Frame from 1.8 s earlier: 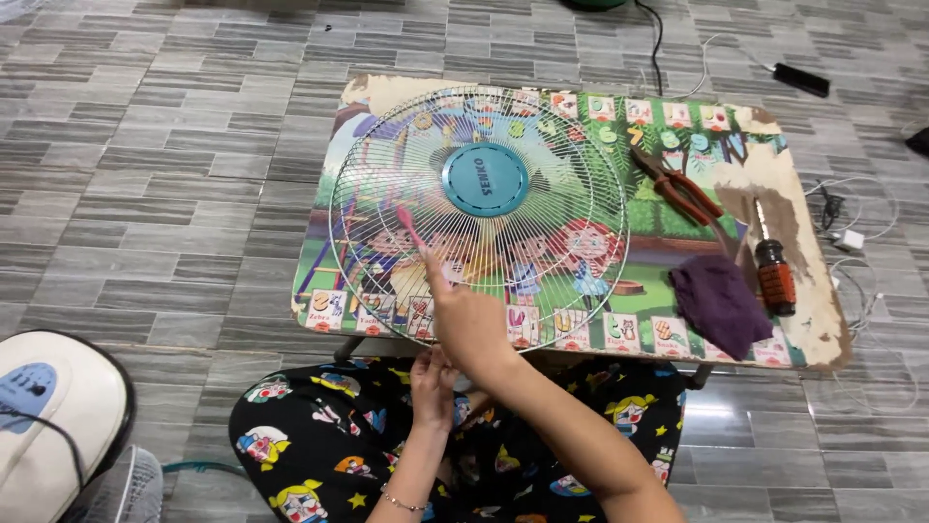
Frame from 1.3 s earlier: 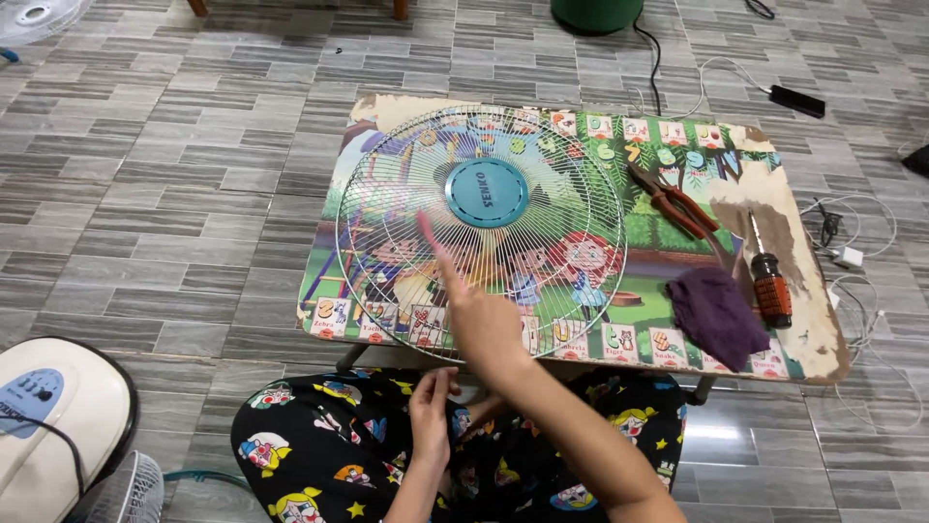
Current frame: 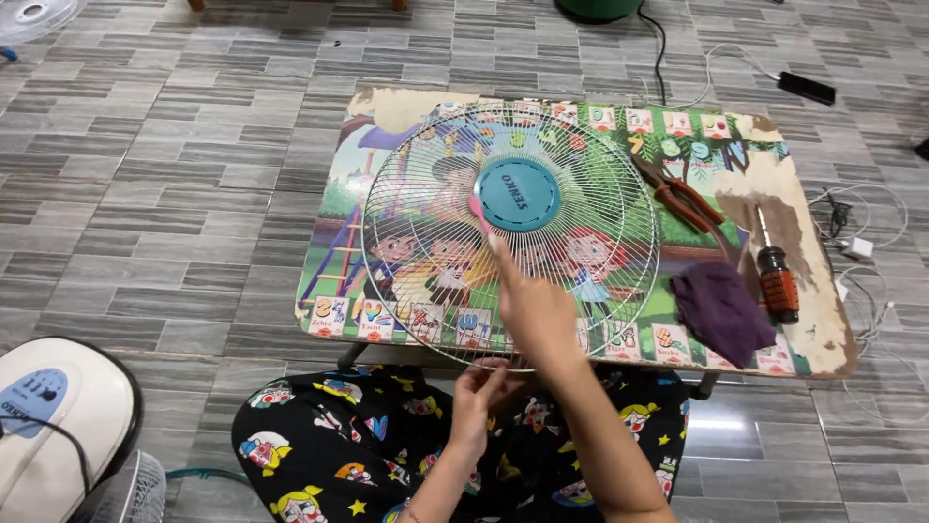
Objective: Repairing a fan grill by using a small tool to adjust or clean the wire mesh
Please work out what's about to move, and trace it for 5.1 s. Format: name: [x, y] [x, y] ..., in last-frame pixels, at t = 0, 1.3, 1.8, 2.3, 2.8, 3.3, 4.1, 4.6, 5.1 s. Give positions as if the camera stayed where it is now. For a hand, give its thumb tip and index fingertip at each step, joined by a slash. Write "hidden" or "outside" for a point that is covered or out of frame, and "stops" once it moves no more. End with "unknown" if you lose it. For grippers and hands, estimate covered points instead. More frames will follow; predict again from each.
round wire fan grill with teal hub: [515, 212] [516, 213] [515, 209] [520, 208] [526, 205] [522, 204] [521, 212] [492, 206] [491, 195]
pink and white toothbrush: [491, 237] [438, 266] [443, 259] [456, 246] [465, 245] [489, 230] [453, 257] [444, 251] [454, 249]
left hand: [502, 371]/[505, 364] [479, 367]/[497, 374] [478, 360]/[495, 367] [489, 350]/[507, 367] [488, 355]/[512, 364] [482, 356]/[509, 363] [478, 362]/[503, 373] [469, 362]/[475, 357] [463, 354]/[473, 355]
right hand: [503, 273]/[503, 230] [469, 310]/[453, 261] [458, 314]/[452, 262] [461, 296]/[458, 253] [485, 294]/[461, 245] [506, 269]/[498, 244] [474, 293]/[462, 253] [476, 300]/[458, 259] [487, 293]/[464, 247]

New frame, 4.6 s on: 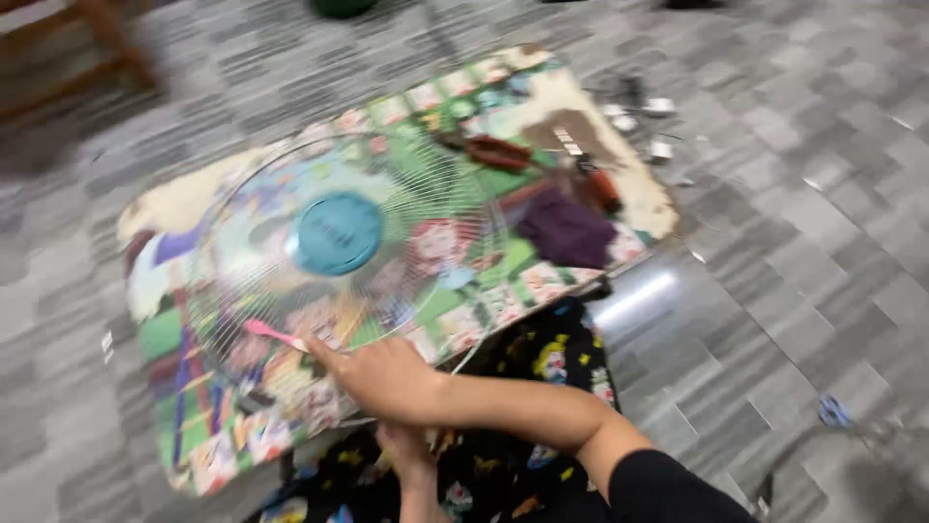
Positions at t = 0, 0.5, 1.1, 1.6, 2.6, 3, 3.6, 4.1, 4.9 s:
round wire fan grill with teal hub: [344, 248] [335, 241] [337, 263] [366, 252] [378, 245] [373, 270] [385, 263] [377, 275] [376, 276]
pink and white toothbrush: [292, 340] [304, 330] [317, 297] [305, 321] [288, 347] [364, 257] [384, 260] stops
left hand: [404, 403]/[407, 395] [393, 401]/[403, 396] [412, 419]/[411, 409] [405, 416]/[434, 408] [446, 401]/[455, 425] [439, 435]/[458, 420] [346, 453]/[355, 435] [344, 462]/[360, 460] [344, 466]/[359, 463]
right hand: [351, 366]/[311, 339] [360, 351]/[311, 323] [373, 325]/[335, 286] [343, 346]/[312, 312] [333, 374]/[309, 340] [392, 278]/[389, 263] [590, 315]/[596, 326] [575, 310]/[575, 310] [582, 303]/[582, 307]

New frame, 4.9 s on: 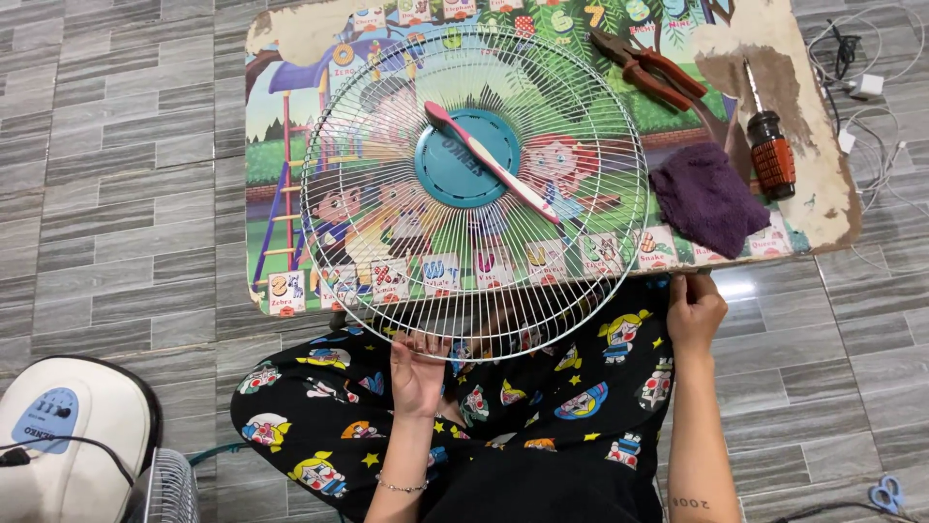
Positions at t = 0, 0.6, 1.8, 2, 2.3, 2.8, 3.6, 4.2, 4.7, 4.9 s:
right hand: [680, 274]/[677, 279] [670, 285]/[680, 273] [631, 280]/[648, 251] [625, 289]/[658, 256] [619, 281]/[654, 238] [632, 282]/[658, 254] [620, 281]/[654, 288] [627, 279]/[661, 271] [632, 280]/[663, 278] [630, 276]/[656, 278]

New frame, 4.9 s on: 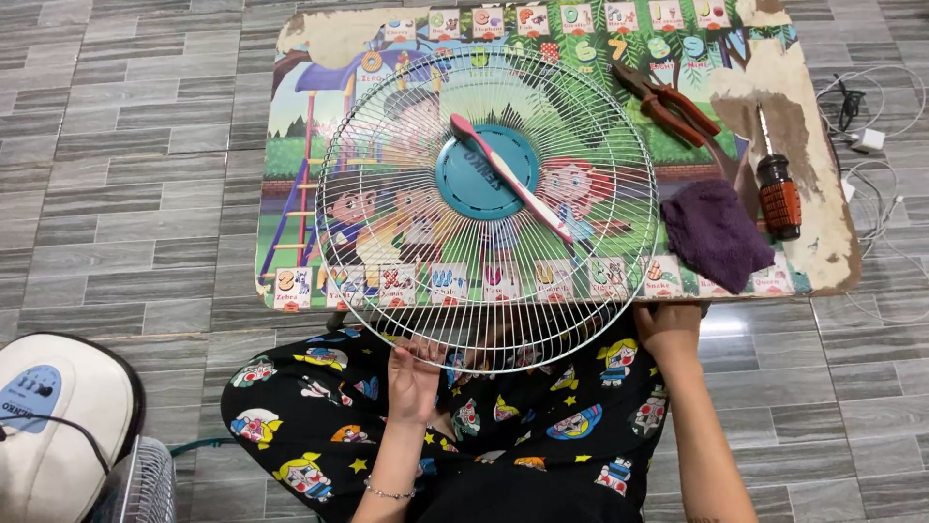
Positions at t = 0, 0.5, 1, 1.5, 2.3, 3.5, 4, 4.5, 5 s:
pink and white toothbrush: [512, 177] [512, 177] [512, 177] [512, 177] [512, 177] [512, 177] [512, 177] [512, 177] [498, 196]
left hand: [396, 348]/[408, 349] [396, 350]/[408, 351] [397, 349]/[409, 350] [396, 349]/[409, 349] [399, 347]/[412, 349] [407, 346]/[420, 349] [406, 347]/[418, 349] [400, 357]/[413, 359] [418, 375]/[420, 366]
right hand: [629, 302]/[654, 306] [629, 297]/[651, 305] [624, 300]/[652, 309] [617, 306]/[656, 292] [624, 295]/[647, 308] [636, 286]/[653, 296] [640, 295]/[664, 292] [576, 399]/[564, 366] [512, 228]/[529, 218]

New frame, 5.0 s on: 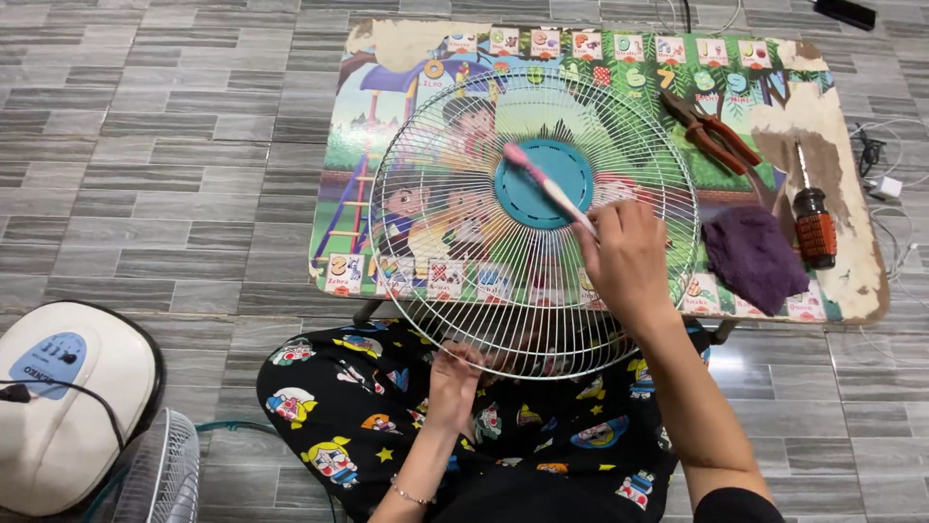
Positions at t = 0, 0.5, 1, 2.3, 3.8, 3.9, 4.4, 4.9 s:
round wire fan grill with teal hub: [540, 202] [551, 196] [560, 196] stops
pink and white toothbrush: [560, 196] [553, 244] [565, 265] [565, 252] [559, 254] [568, 241] [565, 240] [551, 236]
left hand: [464, 363]/[465, 355] [541, 369]/[537, 368] [531, 365]/[527, 359] [507, 353]/[503, 360] [507, 347]/[505, 357] [508, 346]/[505, 356] [508, 355]/[503, 358] [505, 356]/[502, 360]
right hand: [578, 225]/[595, 217] [600, 287]/[575, 248] [597, 293]/[608, 303] [590, 284]/[606, 298] [573, 292]/[589, 298] [577, 277]/[595, 288] [578, 276]/[599, 291] [573, 283]/[590, 290]

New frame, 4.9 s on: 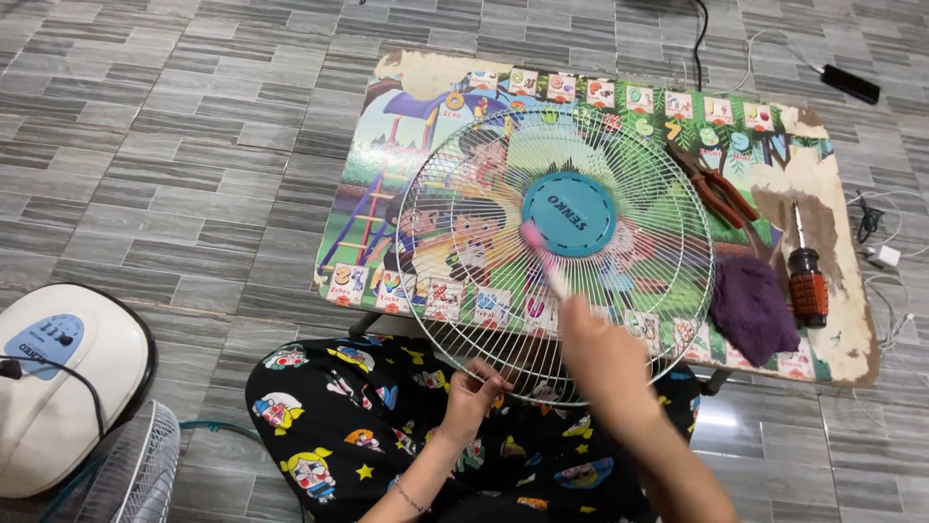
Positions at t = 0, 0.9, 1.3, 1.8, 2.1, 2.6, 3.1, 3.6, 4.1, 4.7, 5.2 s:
pink and white toothbrush: [550, 267] [545, 276] [534, 293] [554, 286] [553, 288] [532, 309] [509, 324] [553, 282] [559, 281] [561, 286] [510, 318]
left hand: [496, 380]/[493, 385] [497, 387]/[495, 390] [499, 389]/[495, 395] [493, 393]/[495, 395] [497, 398]/[497, 400] [498, 400]/[498, 401] [499, 393]/[498, 395] [498, 389]/[497, 395] [500, 396]/[500, 399] stops
right hand: [568, 313]/[583, 321] [560, 317]/[579, 335] [549, 335]/[568, 343] [564, 327]/[584, 341] [569, 330]/[590, 338] [547, 351]/[568, 364] [526, 366]/[547, 371] [573, 318]/[591, 324] [576, 318]/[595, 326] [572, 327]/[588, 340] [532, 366]/[547, 363]

